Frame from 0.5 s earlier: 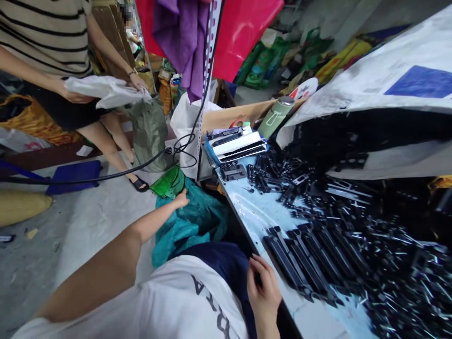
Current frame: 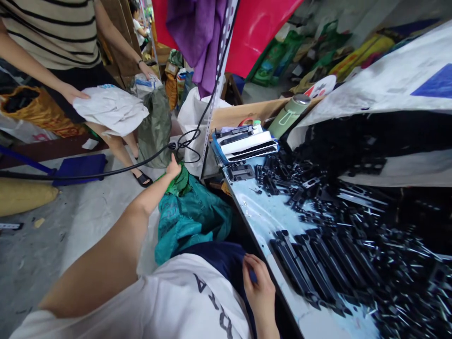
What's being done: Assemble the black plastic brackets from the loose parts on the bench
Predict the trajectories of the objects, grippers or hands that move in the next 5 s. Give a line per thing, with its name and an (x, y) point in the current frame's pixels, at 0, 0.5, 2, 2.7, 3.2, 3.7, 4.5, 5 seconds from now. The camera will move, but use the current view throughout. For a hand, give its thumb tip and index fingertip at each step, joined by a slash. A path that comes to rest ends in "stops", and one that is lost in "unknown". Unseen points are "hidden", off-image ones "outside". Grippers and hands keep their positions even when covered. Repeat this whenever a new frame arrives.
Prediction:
bundle of assembled black brackets: (321, 266) (321, 266) (316, 273) (240, 249) (220, 262) (221, 268) (219, 246) hidden
right hand: (247, 267)/(245, 262) (305, 264)/(302, 257) (333, 267)/(323, 268) (238, 224)/(229, 220) (223, 252)/(208, 240) (214, 248)/(207, 241) (200, 211)/(206, 224) (201, 215)/(205, 221)

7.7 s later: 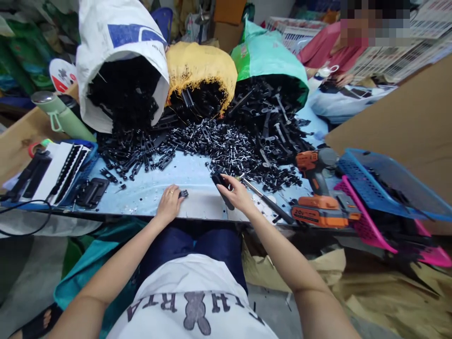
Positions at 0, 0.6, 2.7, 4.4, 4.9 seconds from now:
black plastic bracket body: (223, 190) (203, 197) (198, 200) (171, 209) (172, 214)
short black plastic link: (182, 194) (181, 192) hidden (185, 208) (185, 208)
left hand: (183, 199)/(182, 193) (180, 193)/(182, 187) (193, 201)/(199, 197) (127, 218)/(131, 210) (158, 213)/(156, 202)
right hand: (219, 186)/(219, 176) (206, 201)/(201, 193) (254, 144)/(260, 144) unknown

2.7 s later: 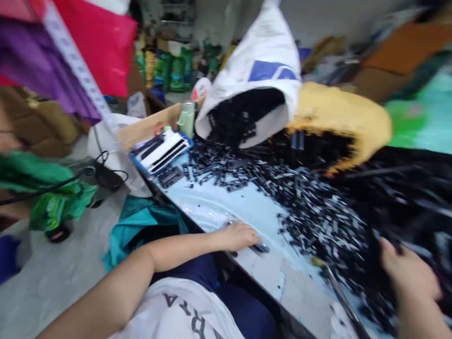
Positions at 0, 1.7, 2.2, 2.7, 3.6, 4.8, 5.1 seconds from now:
black plastic bracket body: (256, 244) (236, 238) (235, 244) (262, 247) (247, 232) (259, 238) (259, 238)
long black plastic arm: (392, 240) hidden hidden hidden (275, 265) (285, 272) (285, 272)
left hand: (251, 241)/(258, 242) (193, 214)/(198, 210) (221, 232)/(222, 219) (333, 330)/(336, 324) (263, 265)/(263, 243) (249, 216)/(246, 217) (247, 221)/(241, 221)

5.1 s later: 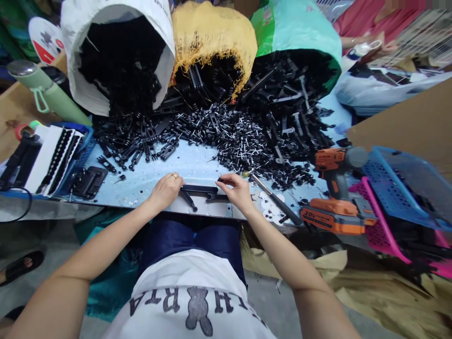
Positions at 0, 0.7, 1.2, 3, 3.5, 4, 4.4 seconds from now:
black plastic bracket body: (199, 189) (200, 190) (185, 193) (188, 189) (191, 184) (190, 187) (202, 191)
left hand: (184, 182)/(181, 185) (188, 187)/(188, 185) (195, 203)/(190, 202) unknown
right hand: (219, 183)/(220, 180) (213, 196)/(212, 191) (191, 200)/(184, 189) (183, 195)/(177, 185) (187, 191)/(179, 179) (197, 195)/(193, 181) (218, 205)/(231, 199)

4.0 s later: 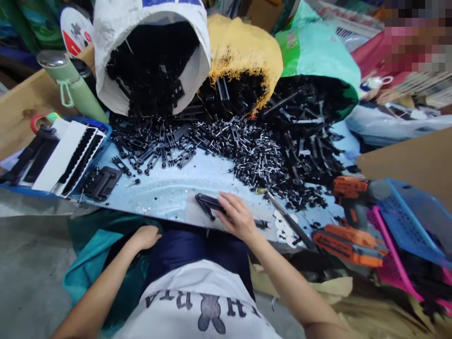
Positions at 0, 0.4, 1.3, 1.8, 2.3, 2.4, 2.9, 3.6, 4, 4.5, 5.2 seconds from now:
black plastic bracket body: (212, 202) (218, 205) (232, 292) (214, 214) (241, 303) (248, 309) (219, 185) (213, 168) stops
long black plastic arm: (251, 222) (237, 218) (265, 311) (256, 217) (268, 311) (264, 310) hidden hidden hidden hidden hidden
black plastic bracket body: hidden hidden hidden hidden hidden hidden hidden (234, 127) (246, 195) (221, 198) (238, 209)
short black plastic link: hidden hidden hidden hidden hidden hidden hidden (179, 134) (188, 180) (212, 198) hidden
left hand: (163, 237)/(159, 238) (220, 215)/(223, 199) (229, 267)/(222, 268) (217, 203)/(205, 207) (244, 303)/(232, 279) (252, 324)/(252, 290) (223, 195)/(226, 178) (174, 139)/(166, 139) (192, 182)/(189, 175) (219, 200)/(212, 197) (234, 203)/(238, 188)
right hand: (219, 213)/(217, 197) (234, 222)/(246, 216) (288, 298)/(258, 279) (218, 223)/(222, 208) (258, 302)/(252, 274) (232, 288)/(233, 269) (239, 132)/(239, 129) (234, 132)/(231, 127) (235, 197)/(239, 190) (226, 207)/(222, 195) (240, 207)/(239, 184)

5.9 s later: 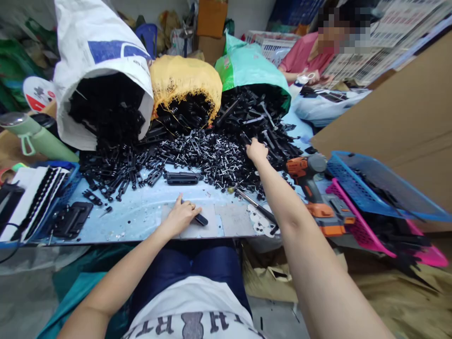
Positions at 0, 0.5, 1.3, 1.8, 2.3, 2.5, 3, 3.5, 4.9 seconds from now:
black plastic bracket body: (196, 216) (179, 216) (179, 214) (177, 216) (178, 217) (178, 216) (194, 208) stops
long black plastic arm: (247, 140) (212, 221) (208, 224) (206, 220) (206, 219) (207, 217) (222, 215) stops
left hand: (190, 216)/(201, 212) (196, 219)/(196, 212) (193, 214)/(197, 209) (201, 228)/(194, 207) (202, 227)/(194, 214) (204, 230)/(195, 214) (185, 159)/(185, 157) (174, 204)/(174, 198) (208, 223)/(206, 208)
right hand: (248, 147)/(253, 141) (220, 222)/(222, 215) (209, 230)/(213, 223) (208, 222)/(211, 218) (207, 221)/(211, 216) (209, 220)/(214, 214) (223, 198)/(223, 192) (225, 177)/(225, 175) (215, 222)/(210, 209)

